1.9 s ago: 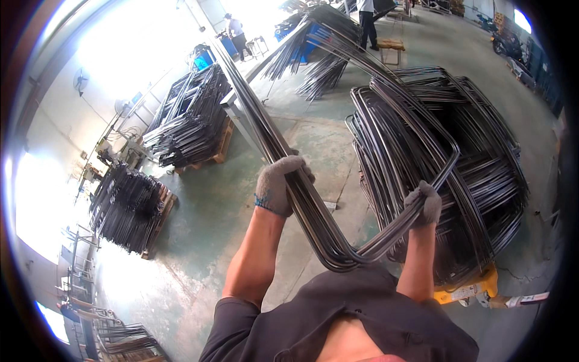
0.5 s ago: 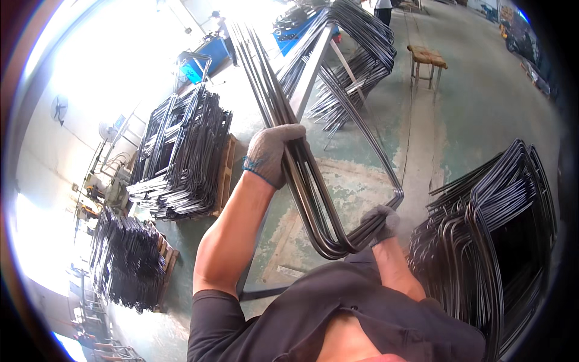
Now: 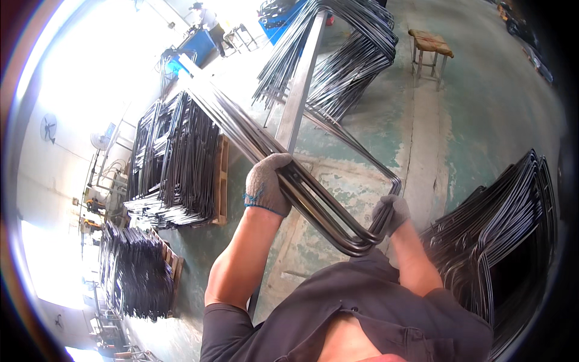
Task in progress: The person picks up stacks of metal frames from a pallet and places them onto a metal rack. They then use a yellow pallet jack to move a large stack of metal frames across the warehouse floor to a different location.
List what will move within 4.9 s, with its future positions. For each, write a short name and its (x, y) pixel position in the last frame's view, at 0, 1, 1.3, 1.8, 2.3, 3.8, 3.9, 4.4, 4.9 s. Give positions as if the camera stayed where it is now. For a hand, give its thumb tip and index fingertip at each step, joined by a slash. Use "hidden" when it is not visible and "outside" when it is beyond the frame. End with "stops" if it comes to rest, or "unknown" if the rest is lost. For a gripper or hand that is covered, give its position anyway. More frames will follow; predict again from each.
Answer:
bundle of U-shaped metal frames: (384, 219) (333, 26) stops
bundle of U-shaped metal frames: hidden hidden (486, 185) (454, 140) (393, 138) (386, 130) (388, 130) (376, 130) (376, 138)
left hand: (284, 154)/(286, 154) (274, 154)/(270, 139) (246, 106)/(243, 99) (300, 115)/(301, 114) (374, 125)/(386, 159) (382, 149)/(380, 150) (389, 149)/(387, 149) (388, 128)/(381, 124) (388, 137)/(386, 141)
right hand: (382, 196)/(385, 201) (354, 149)/(358, 145) (350, 214)/(365, 207) (438, 264)/(463, 237) (371, 288)/(379, 277) (399, 263)/(406, 256) (402, 262)/(410, 256) (392, 260)/(408, 257) (423, 284)/(424, 272)

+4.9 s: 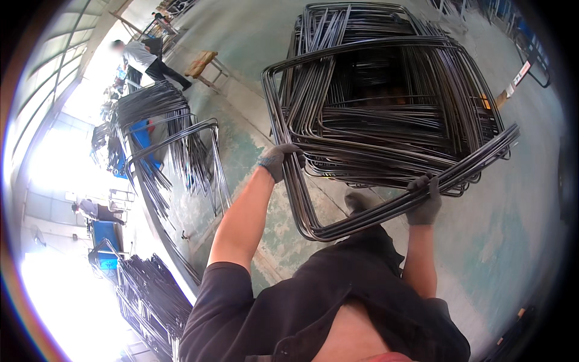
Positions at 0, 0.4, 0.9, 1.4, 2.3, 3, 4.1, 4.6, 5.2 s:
bundle of U-shaped metal frames: (289, 158) (312, 173) (336, 210) (387, 252) (381, 166) (359, 150) (175, 139) stops
bundle of U-shaped metal frames: hidden hidden hidden hidden hidden hidden hidden (399, 159) (374, 202)
left hand: (294, 146)/(297, 150) (314, 155)/(315, 155) (328, 192)/(332, 190) (378, 237)/(380, 235) (360, 220)/(358, 220) (362, 299)/(361, 303) (273, 341)/(275, 339) (276, 270)/(266, 261) (328, 212)/(342, 201)
right hand: (438, 179)/(428, 173) (474, 151)/(474, 166) (377, 45)/(394, 56) (303, 134)/(313, 135) (224, 163)/(228, 159) (250, 202)/(242, 201) (335, 250)/(322, 229) (405, 173)/(400, 134) (373, 210)/(372, 199)

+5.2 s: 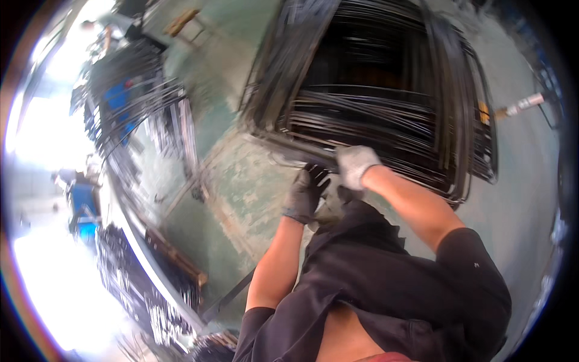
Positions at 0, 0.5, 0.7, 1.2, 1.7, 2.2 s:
bundle of U-shaped metal frames: (348, 163) (316, 195) (316, 192) (318, 190) (333, 221) (340, 235)
left hand: (301, 171)/(316, 160) (272, 193)/(279, 174) (265, 187)/(275, 172) (269, 189)/(269, 175) (276, 214)/(283, 204) (227, 148)/(246, 154)
right hand: (347, 171)/(346, 160) (308, 201)/(319, 175) (414, 151)/(448, 137) (420, 148)/(425, 146) (441, 170)/(445, 165) (452, 181)/(458, 174)

